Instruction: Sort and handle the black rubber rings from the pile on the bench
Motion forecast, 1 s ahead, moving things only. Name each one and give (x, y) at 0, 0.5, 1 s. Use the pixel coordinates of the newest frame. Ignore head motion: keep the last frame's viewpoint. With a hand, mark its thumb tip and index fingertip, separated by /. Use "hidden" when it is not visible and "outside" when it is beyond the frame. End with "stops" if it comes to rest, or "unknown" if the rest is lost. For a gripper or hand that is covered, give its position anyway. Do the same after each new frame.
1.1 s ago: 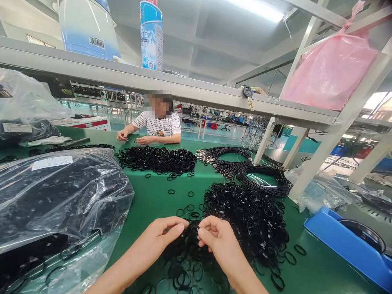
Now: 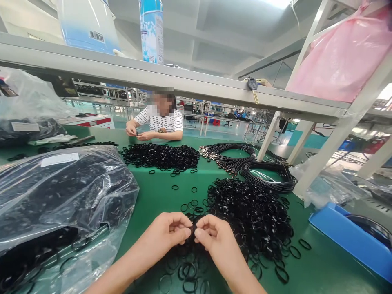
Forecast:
right hand: (196, 232)/(195, 230) (216, 228)/(203, 228) (192, 254)/(182, 259)

